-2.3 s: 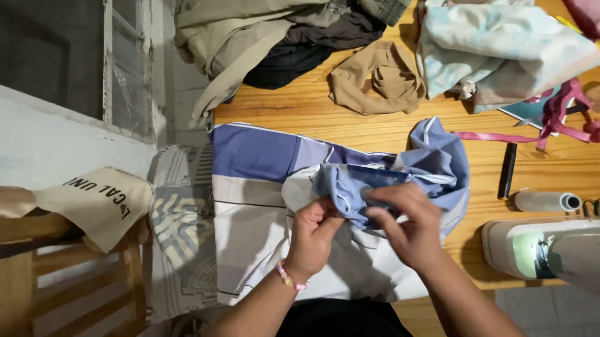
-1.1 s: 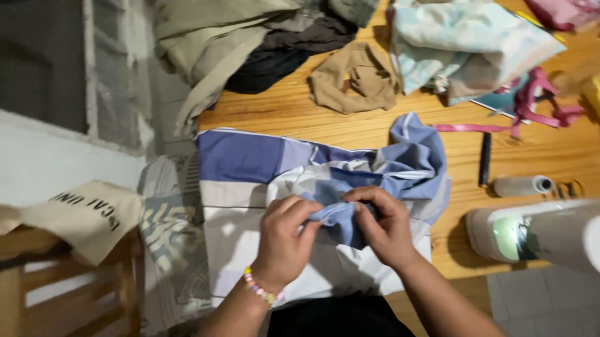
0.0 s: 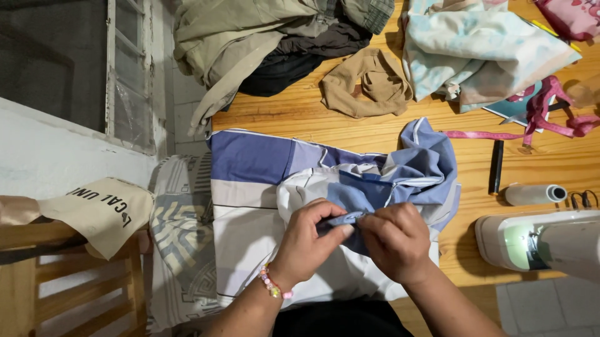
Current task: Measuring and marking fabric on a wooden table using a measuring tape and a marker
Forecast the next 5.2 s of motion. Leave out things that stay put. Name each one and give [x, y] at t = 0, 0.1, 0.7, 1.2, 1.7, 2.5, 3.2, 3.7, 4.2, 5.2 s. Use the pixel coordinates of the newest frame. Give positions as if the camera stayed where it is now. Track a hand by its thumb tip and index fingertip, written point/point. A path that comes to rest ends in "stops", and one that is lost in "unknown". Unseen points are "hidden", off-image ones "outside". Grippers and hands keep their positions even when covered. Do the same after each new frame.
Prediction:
white fabric piece with light blue band: [372, 191] [372, 190] [372, 190] [366, 191] [371, 189] [278, 222] [307, 113] [334, 150] [331, 159] [329, 162]
left hand: [349, 227]/[347, 220] [351, 220]/[348, 222] [343, 213]/[342, 225] [330, 209]/[322, 225] [351, 239]/[333, 215] [112, 231]/[108, 229] outside [196, 229]/[191, 222] [206, 226]/[205, 214] [289, 233]/[289, 232]
right hand: [364, 221]/[363, 219] [363, 224]/[362, 222] [357, 221]/[356, 215] [381, 203]/[381, 210] [345, 223]/[345, 220] [412, 185]/[387, 159] [541, 93]/[545, 91] [492, 227]/[486, 217] [446, 228]/[445, 211] [318, 234]/[310, 230]

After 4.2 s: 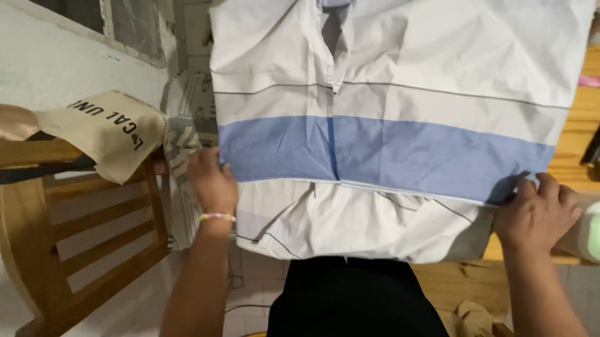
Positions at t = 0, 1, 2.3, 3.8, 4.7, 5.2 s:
white fabric piece with light blue band: [384, 98] [384, 103] [405, 92] [423, 68] [414, 89] [398, 82]
left hand: [225, 166]/[223, 151] [321, 186]/[320, 185] outside/[293, 3] outside outside [328, 115]/[347, 79]
right hand: [511, 200]/[517, 181] [354, 190]/[345, 186] [335, 185]/[330, 180] [325, 42]/[315, 30] [294, 60]/[285, 45] [384, 134]/[377, 117]

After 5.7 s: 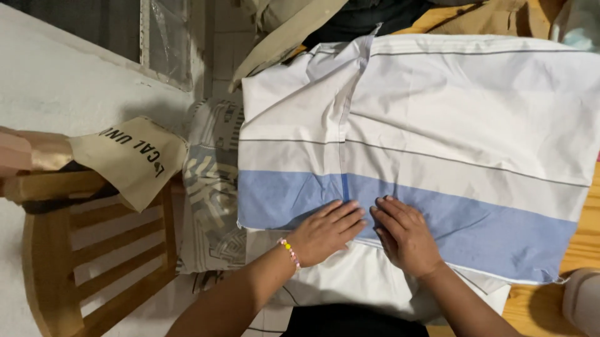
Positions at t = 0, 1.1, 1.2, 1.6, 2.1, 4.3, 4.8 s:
white fabric piece with light blue band: [408, 150] [416, 151] [415, 151] [415, 152] [474, 81] [415, 149] [436, 145]
left hand: [348, 250]/[367, 221] [279, 223]/[281, 221] [268, 232]/[270, 227] [278, 261]/[285, 250] [211, 97]/[227, 104] unknown
right hand: [377, 227]/[373, 209] [391, 225]/[380, 222] [404, 224]/[390, 221] [398, 240]/[387, 230] unknown

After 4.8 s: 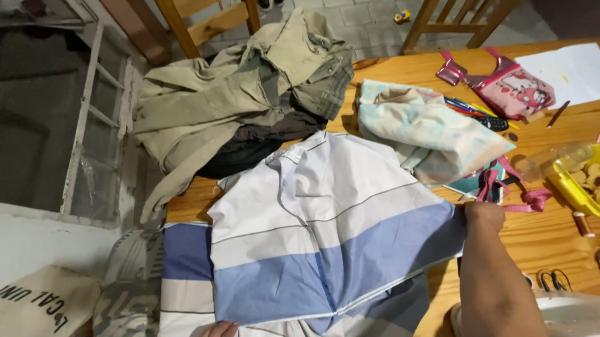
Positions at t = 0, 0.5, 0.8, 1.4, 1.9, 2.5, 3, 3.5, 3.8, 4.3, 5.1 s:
white fabric piece with light blue band: [328, 229] [324, 228] [323, 229] [337, 216] [345, 212] stops
pink measuring tape: [497, 185] [497, 185] [492, 187] [482, 187] [376, 262] [364, 269] [357, 271] [346, 275] [338, 276] [337, 278] [311, 332]
left hand: [232, 331]/[235, 320] [233, 329]/[236, 320] [236, 331]/[236, 322] [229, 333]/[239, 319] outside/[308, 333] outside/[304, 322] outside [287, 326]/outside [278, 335]/outside outside outside/[227, 333]
right hand: [469, 206]/[486, 212] [466, 201]/[481, 207] [442, 199]/[482, 205] [498, 180]/[489, 189] outside outside/[330, 322] outside/[313, 310] [307, 332]/[306, 326] outside/[290, 326] outside [328, 333]/[331, 324]

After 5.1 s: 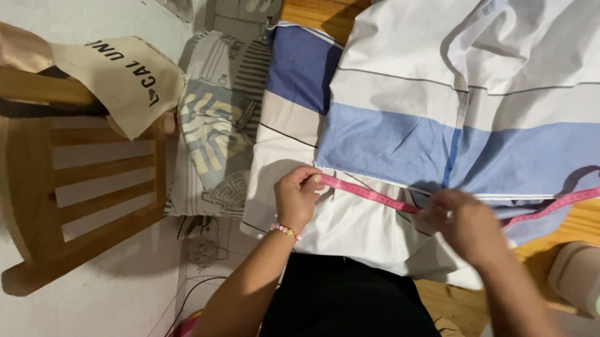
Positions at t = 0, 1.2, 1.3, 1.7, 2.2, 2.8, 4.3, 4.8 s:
pink measuring tape: [412, 209] [421, 178] [420, 177] [419, 177] [421, 178] [420, 179] [571, 209] [575, 211]
left hand: [317, 177]/[322, 174] [321, 160]/[317, 164] [322, 161]/[316, 167] [320, 161]/[317, 166] [307, 152]/[309, 157] [325, 169]/[319, 158] [319, 162]/[318, 159] [317, 161]/[317, 158]
right hand: [425, 215]/[429, 208] [438, 181]/[446, 184] [439, 181]/[446, 184] [437, 180]/[444, 182] [438, 179]/[445, 180] [433, 178]/[439, 181] [455, 199]/[456, 197] [455, 199]/[454, 198]

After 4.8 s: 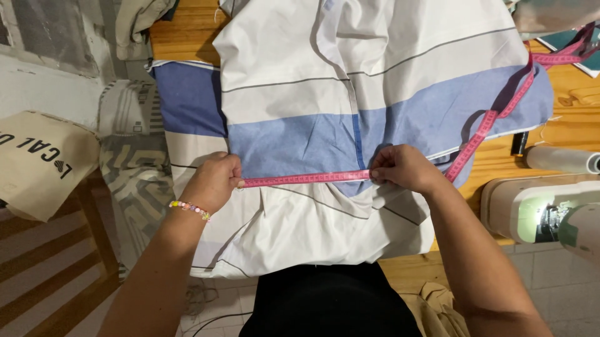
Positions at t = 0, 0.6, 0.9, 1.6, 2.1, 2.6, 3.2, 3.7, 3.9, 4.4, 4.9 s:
white fabric piece with light blue band: [373, 80] [373, 82] [374, 83] [380, 67] [379, 77] [377, 83] [369, 86] [376, 89] [405, 89] [412, 86] [557, 31]
pink measuring tape: [464, 157] [463, 156] [464, 156] [470, 148] [470, 152] [460, 163] [492, 134] [504, 132] [511, 138] [491, 145] [477, 136]
left hand: [237, 181]/[235, 179] [239, 182]/[235, 177] [239, 183]/[234, 178] [239, 174]/[238, 174] [245, 179]/[239, 174] [247, 180]/[235, 175] [257, 135]/[246, 139] [249, 138]/[246, 144] [271, 96]/[255, 109] [311, 111]/[313, 114] outside
right hand: [372, 177]/[373, 175] [372, 175]/[371, 173] [372, 174]/[371, 172] [368, 171]/[368, 168] [367, 174]/[367, 172] [374, 173]/[374, 172] [441, 148]/[439, 151] [456, 162]/[458, 160] [478, 181]/[482, 185] [439, 197]/[444, 200] [423, 199]/[428, 205]

